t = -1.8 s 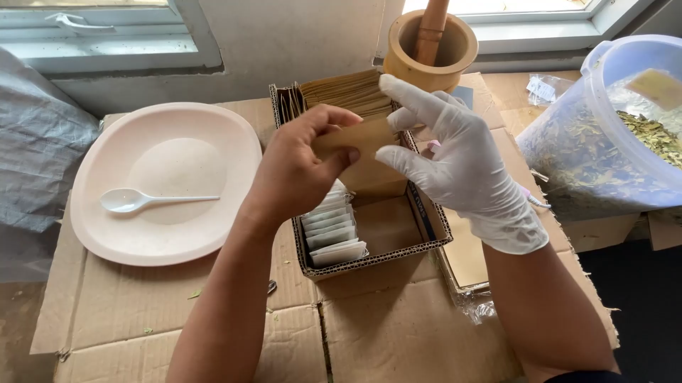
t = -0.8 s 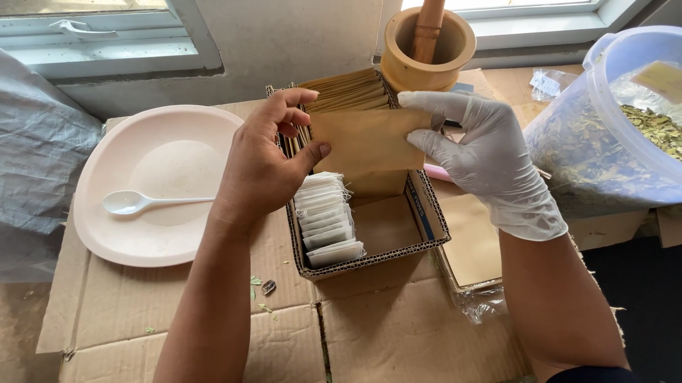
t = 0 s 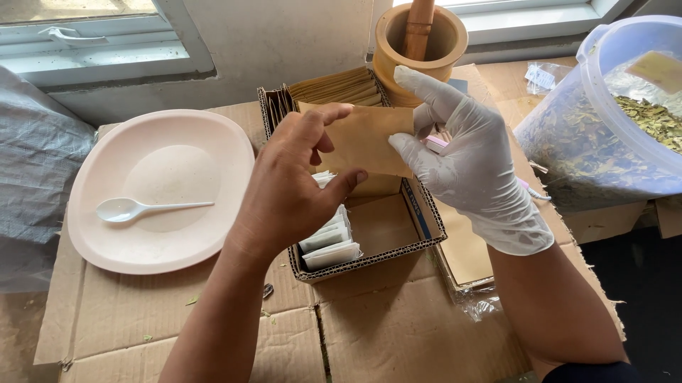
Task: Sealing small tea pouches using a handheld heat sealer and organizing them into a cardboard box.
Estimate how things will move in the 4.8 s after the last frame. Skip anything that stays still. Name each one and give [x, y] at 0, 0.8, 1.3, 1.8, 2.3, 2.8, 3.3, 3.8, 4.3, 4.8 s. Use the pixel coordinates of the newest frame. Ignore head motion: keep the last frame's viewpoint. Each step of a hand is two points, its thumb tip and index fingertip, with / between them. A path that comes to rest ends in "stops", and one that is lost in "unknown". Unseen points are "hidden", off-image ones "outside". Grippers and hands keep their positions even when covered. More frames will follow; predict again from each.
brown paper pouch: [360, 138] [365, 161] [355, 126] [369, 153] [358, 154] [350, 164] [350, 168] stops
left hand: [363, 175]/[348, 114] [379, 169]/[360, 104] [319, 135]/[311, 133] [328, 155]/[328, 123] [323, 144]/[318, 134] [311, 152]/[310, 149] [315, 157]/[315, 155] [311, 168]/[312, 163] [325, 170]/[325, 169] [326, 164]/[319, 163]
right hand: [401, 135]/[402, 73] [378, 147]/[388, 79] [392, 133]/[409, 59] [392, 139]/[379, 86] [381, 137]/[378, 82] [368, 146]/[363, 95] [373, 168]/[356, 129] [376, 166]/[356, 140] [373, 172]/[365, 158] [370, 170]/[369, 147]

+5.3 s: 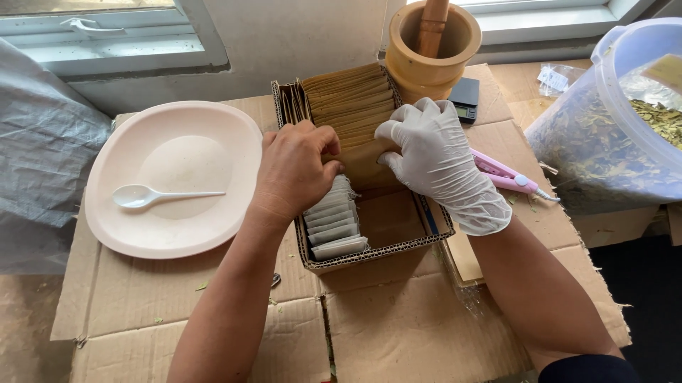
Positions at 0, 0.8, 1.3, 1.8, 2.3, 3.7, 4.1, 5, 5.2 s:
brown paper pouch: [361, 166] [364, 168] [356, 170] [351, 174] [353, 180] [339, 184] [342, 180] [357, 166] [357, 166]
white tea bag: [337, 180] [337, 180] [337, 180] [337, 180] [337, 180] [337, 180] [329, 186] [314, 198] [318, 202]
left hand: [340, 167]/[333, 158] [343, 171]/[331, 161] [344, 174]/[330, 155] [344, 171]/[327, 155] [335, 165]/[326, 162] [315, 197]/[313, 199] [310, 209]/[312, 222] [314, 209]/[324, 189] [319, 217]/[309, 200]
right hand: [384, 163]/[387, 143] [387, 177]/[380, 118] [379, 185]/[374, 126] [373, 181]/[364, 125] [375, 174]/[372, 149] [362, 189]/[351, 175] [360, 195]/[343, 165] [350, 221]/[333, 207] [346, 218]/[318, 207]

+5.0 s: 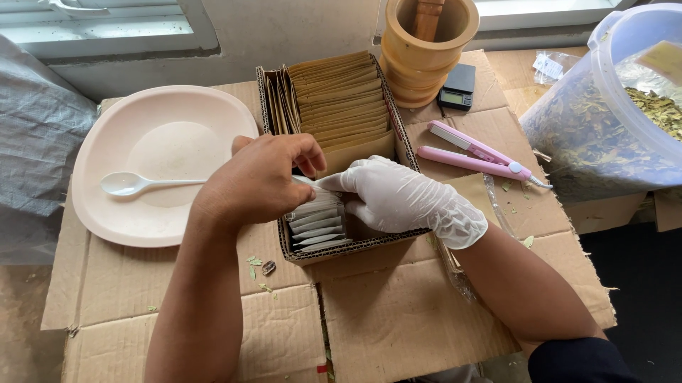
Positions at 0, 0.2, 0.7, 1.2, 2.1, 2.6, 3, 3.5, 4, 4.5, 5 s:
white tea bag: [309, 184] [313, 188] [324, 189] [317, 187] [300, 163] [293, 143] [328, 138] [370, 151] [390, 136] [361, 165] [369, 170]
left hand: [309, 196]/[319, 176] [313, 205]/[303, 188] [323, 212]/[323, 198] [322, 222]/[305, 185] [290, 168]/[288, 176] [282, 150]/[280, 153] [317, 145]/[316, 140] [355, 151]/[356, 146] [353, 170]/[353, 151] [329, 168]/[325, 166] [347, 164]/[341, 161]
right hand: [345, 209]/[328, 194] [341, 205]/[313, 194] [350, 206]/[332, 189] [346, 206]/[314, 196] [340, 194]/[305, 153] [343, 193]/[311, 156] [363, 158]/[346, 119] [381, 135]/[374, 97] [414, 117]/[405, 73] [375, 150]/[352, 115] [375, 157]/[355, 128]

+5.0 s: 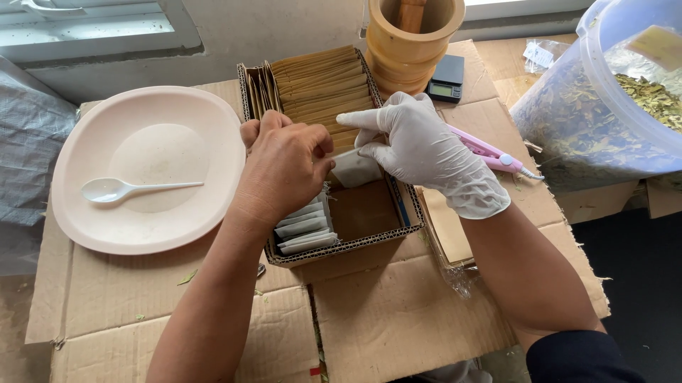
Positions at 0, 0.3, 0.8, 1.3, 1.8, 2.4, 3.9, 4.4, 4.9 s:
left hand: [333, 162]/[326, 159] [332, 166]/[328, 157] [329, 167]/[326, 151] [329, 163]/[322, 149] [328, 163]/[323, 149] [330, 165]/[323, 148] [436, 168]/[435, 154] [446, 191]/[431, 162] [439, 186]/[438, 164]
right hand: [360, 154]/[338, 125] [366, 149]/[344, 131] [351, 150]/[331, 112] [350, 146]/[336, 121] [357, 143]/[339, 113] [360, 145]/[344, 113] [449, 157]/[448, 123] [473, 179]/[467, 146] [466, 192]/[463, 170]

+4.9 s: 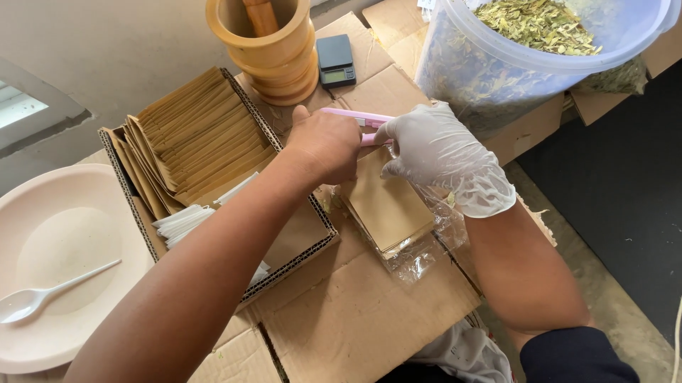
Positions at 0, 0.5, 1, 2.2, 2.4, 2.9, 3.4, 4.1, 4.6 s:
pink handheld heat sealer: [373, 128] [367, 128] [372, 127] [327, 119] [277, 140] [187, 169] [229, 164] [226, 171] [216, 166]
left hand: [356, 178]/[349, 155] [353, 178]/[349, 163] [368, 150]/[348, 122] [315, 165]/[305, 113] [269, 179]/[262, 129] [205, 222]/[138, 184] [230, 204]/[217, 198] [208, 194]/[200, 199] [211, 195]/[207, 197]
right hand: [385, 173]/[376, 151] [378, 171]/[369, 151] [387, 139]/[375, 119] [369, 122]/[350, 92] [331, 159]/[305, 94] [246, 166]/[217, 133] [264, 170]/[246, 120] [255, 173]/[243, 134] [241, 166]/[241, 131]

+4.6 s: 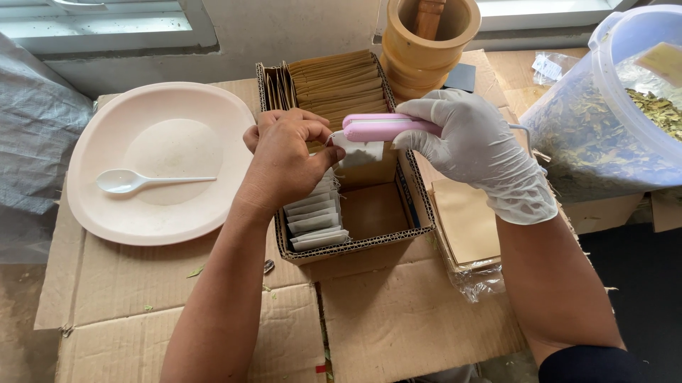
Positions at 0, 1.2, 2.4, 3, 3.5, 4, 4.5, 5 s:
white tea bag: [358, 150] [358, 155] [355, 152] [345, 141] [356, 146] [358, 143] [355, 150] [355, 149]
pink handheld heat sealer: [394, 128] [380, 136] [376, 132] [366, 118] [376, 119] stops
left hand: [343, 153]/[337, 153] [345, 153]/[336, 155] [349, 158]/[339, 132] [333, 111]/[332, 112] [339, 109]/[343, 119] [347, 128]/[339, 95] [335, 112]/[346, 125] [332, 116]/[339, 128]
right hand: [394, 138]/[397, 110] [378, 141]/[380, 135] [377, 137]/[381, 115] [381, 127]/[389, 99] [389, 111]/[405, 92] stops

